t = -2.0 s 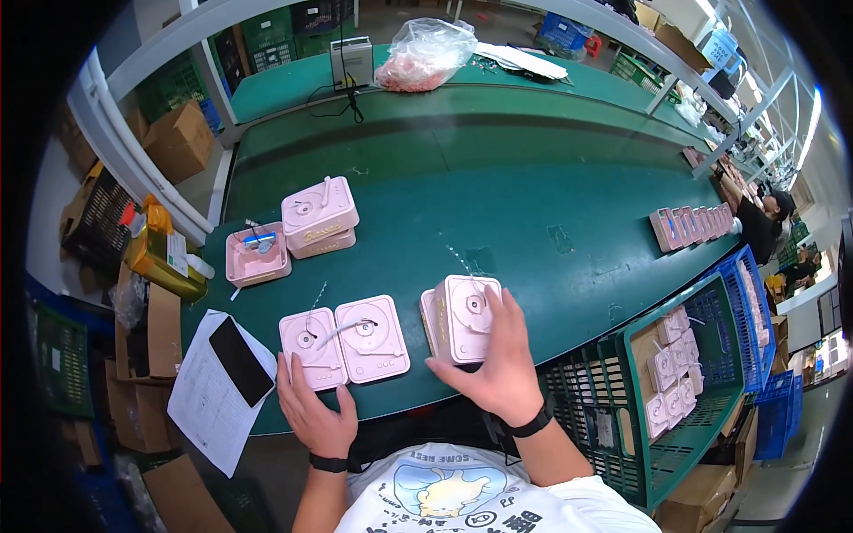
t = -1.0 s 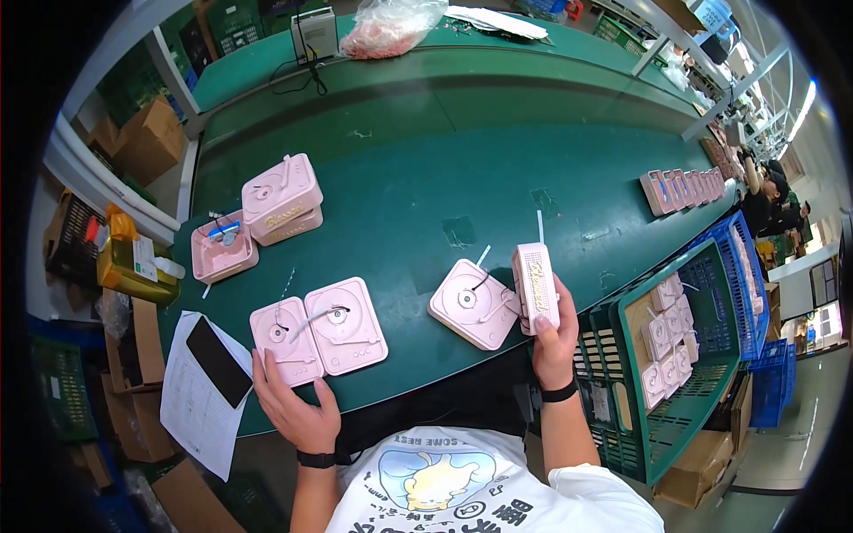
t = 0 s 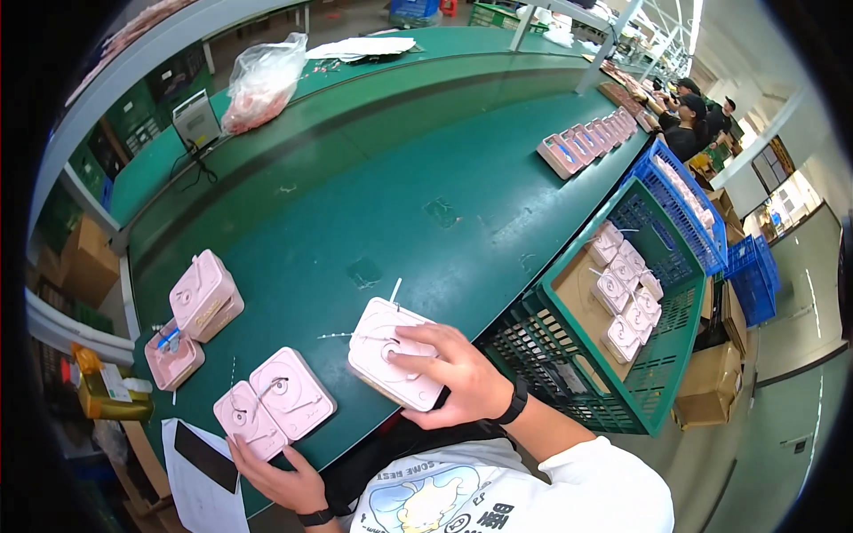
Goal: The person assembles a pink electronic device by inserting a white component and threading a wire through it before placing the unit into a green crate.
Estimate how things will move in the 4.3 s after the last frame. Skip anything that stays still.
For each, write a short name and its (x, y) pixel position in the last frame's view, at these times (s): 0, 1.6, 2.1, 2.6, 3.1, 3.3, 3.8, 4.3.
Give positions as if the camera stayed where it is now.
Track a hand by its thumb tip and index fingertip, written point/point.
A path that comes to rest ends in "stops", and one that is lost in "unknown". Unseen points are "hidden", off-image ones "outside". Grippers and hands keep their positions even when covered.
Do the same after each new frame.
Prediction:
pink record-player-shaped casing with LED strip: (399, 353) (398, 331) (396, 330) (403, 338) stops
right hand: (414, 409)/(395, 355) (411, 333)/(409, 306) (398, 314)/(402, 306) (402, 324)/(404, 315) (403, 330)/(403, 318) (411, 330)/(412, 319) (414, 333)/(419, 324) (412, 325)/(417, 318)

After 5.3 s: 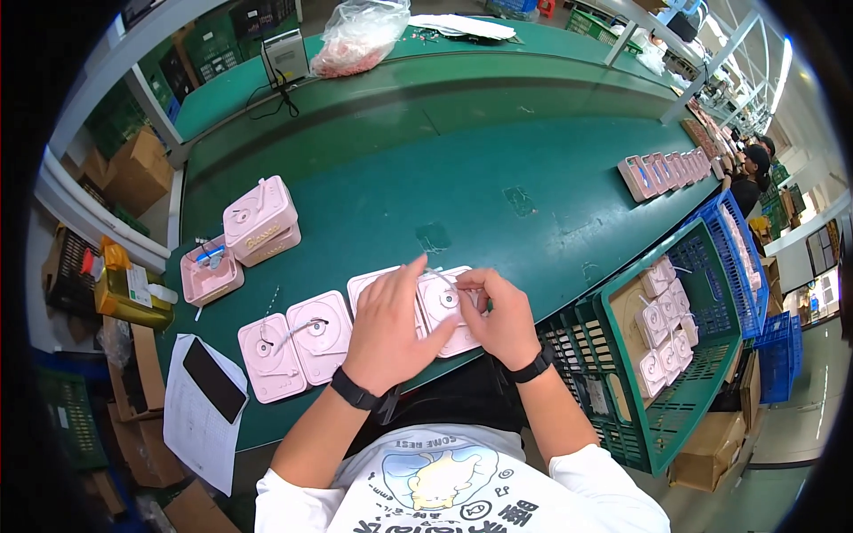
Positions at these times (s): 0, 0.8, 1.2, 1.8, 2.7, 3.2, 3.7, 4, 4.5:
pink record-player-shaped casing with LED strip: (450, 312) (453, 311) (450, 314) (450, 313) (450, 315) (452, 316) (470, 308) stops
left hand: (452, 326)/(424, 263) (429, 315)/(415, 315) (431, 315)/(418, 312) (453, 354)/(445, 322) (442, 357)/(447, 308) (453, 356)/(454, 315) (470, 310)/(466, 304) (468, 311)/(462, 307) (469, 304)/(466, 282)
right hand: (462, 296)/(465, 282) (465, 300)/(448, 288) (468, 301)/(450, 291) (463, 304)/(448, 296) (466, 310)/(468, 297) (467, 303)/(470, 296) (486, 307)/(502, 290) (481, 312)/(496, 292) (476, 299)/(494, 286)

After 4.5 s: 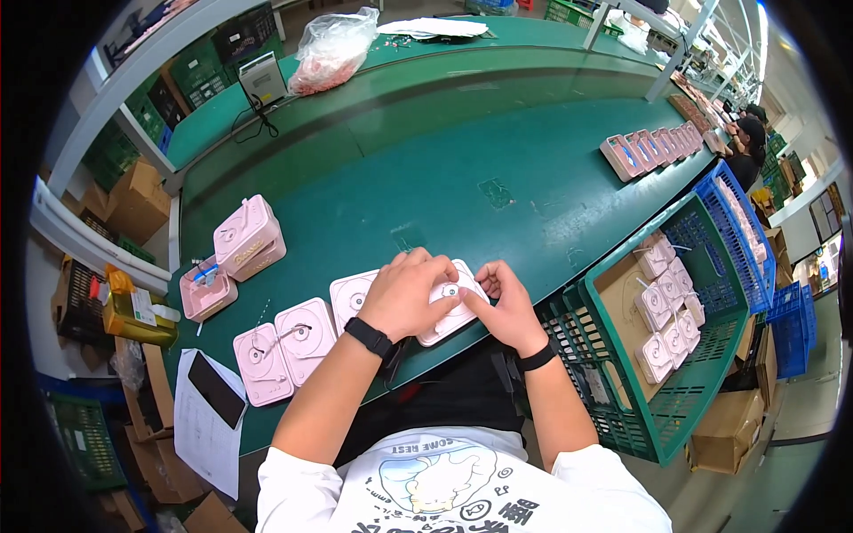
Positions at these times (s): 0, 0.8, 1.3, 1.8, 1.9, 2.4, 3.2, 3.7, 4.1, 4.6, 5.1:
pink record-player-shaped casing with LED strip: (446, 302) (447, 298) (452, 297) (457, 299) (452, 294) (466, 308) (528, 188) stops
pink record-player-shaped casing with LED strip: (359, 308) (359, 308) (359, 308) (359, 308) (359, 308) (359, 308) (359, 308) (402, 335) stops
left hand: (451, 299)/(446, 278) (452, 301)/(447, 283) (455, 321)/(443, 277) (462, 342)/(441, 276) (463, 341)/(431, 279) (400, 329)/(440, 334) (398, 353)/(381, 297) (401, 371)/(375, 305) (405, 373)/(367, 295) stops
right hand: (459, 294)/(477, 279) (464, 292)/(475, 278) (476, 302)/(480, 272) (498, 301)/(500, 250) (519, 294)/(509, 243) (502, 286)/(491, 272) (436, 316)/(433, 299) (399, 313)/(404, 291) (403, 322)/(409, 300) (407, 325)/(408, 301) (404, 326)/(413, 292)

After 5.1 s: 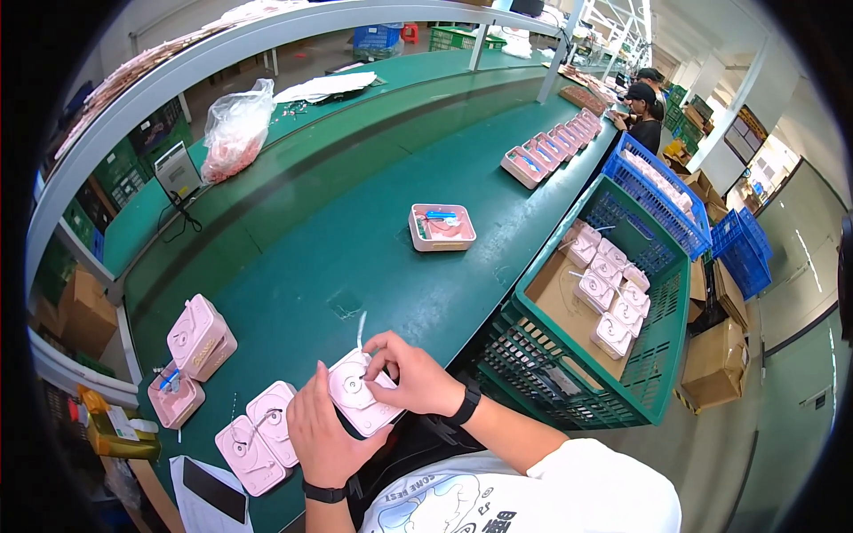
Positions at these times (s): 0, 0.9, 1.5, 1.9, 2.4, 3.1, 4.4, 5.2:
pink record-player-shaped casing with LED strip: (364, 393) (351, 396) (347, 398) (340, 404) (345, 401) (334, 407) stops
right hand: (366, 386)/(364, 353) (379, 367)/(382, 349) (375, 364)/(379, 352) (382, 377)/(384, 367) (374, 372)/(375, 355) (377, 377)/(375, 368) (374, 374)/(367, 348) (377, 373)/(356, 368)

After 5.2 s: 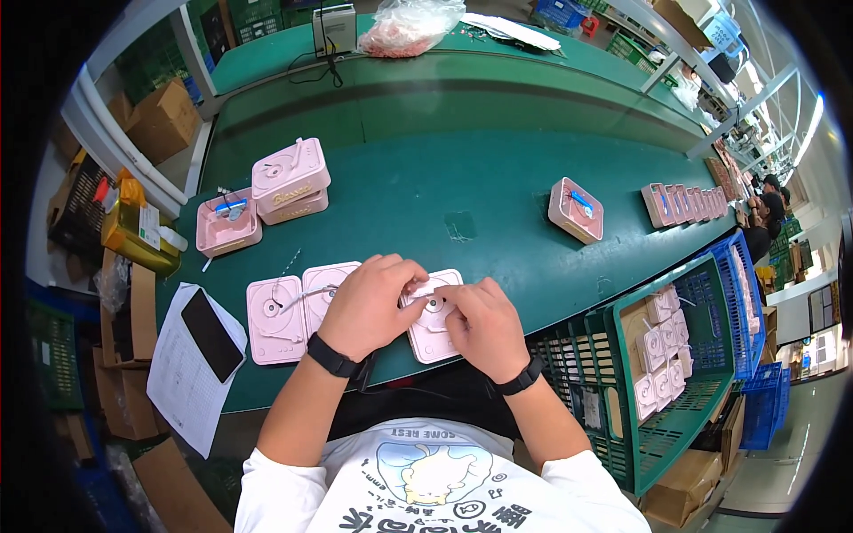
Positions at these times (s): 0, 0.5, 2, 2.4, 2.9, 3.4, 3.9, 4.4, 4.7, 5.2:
left hand: (420, 301)/(417, 281) (410, 309)/(401, 306) (422, 363)/(425, 302) (424, 366)/(432, 310) (425, 366)/(438, 318) (436, 342)/(443, 303) (436, 324)/(434, 318) (436, 307)/(440, 286) (445, 326)/(439, 296) (434, 335)/(430, 301)
right hand: (456, 306)/(441, 291) (458, 308)/(435, 289) (437, 322)/(454, 317) (452, 326)/(455, 312) (453, 316)/(456, 306) (458, 314)/(468, 299) (459, 315)/(470, 302) (460, 317)/(466, 302) (463, 330)/(461, 309) (460, 329)/(457, 314)

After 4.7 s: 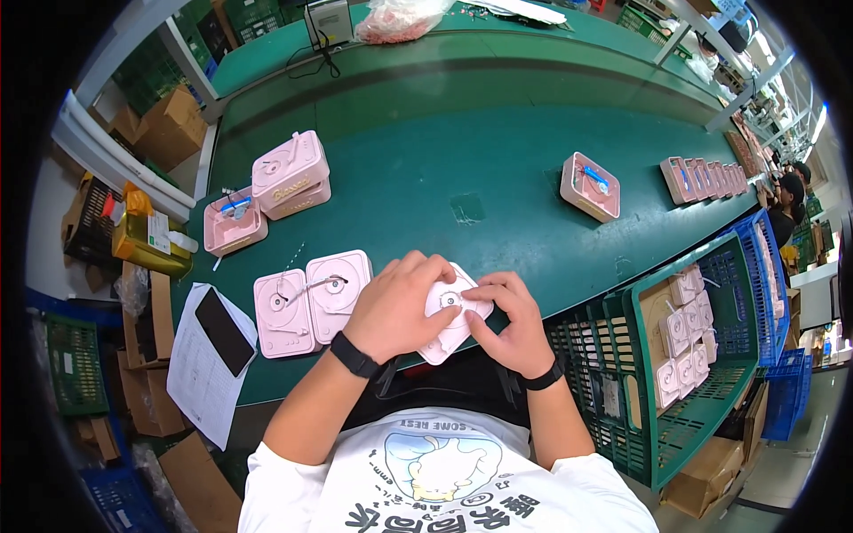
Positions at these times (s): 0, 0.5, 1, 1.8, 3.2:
left hand: (453, 313)/(447, 282) (441, 323)/(436, 288) (407, 329)/(405, 307) (408, 326)/(407, 305) (459, 313)/(446, 267)

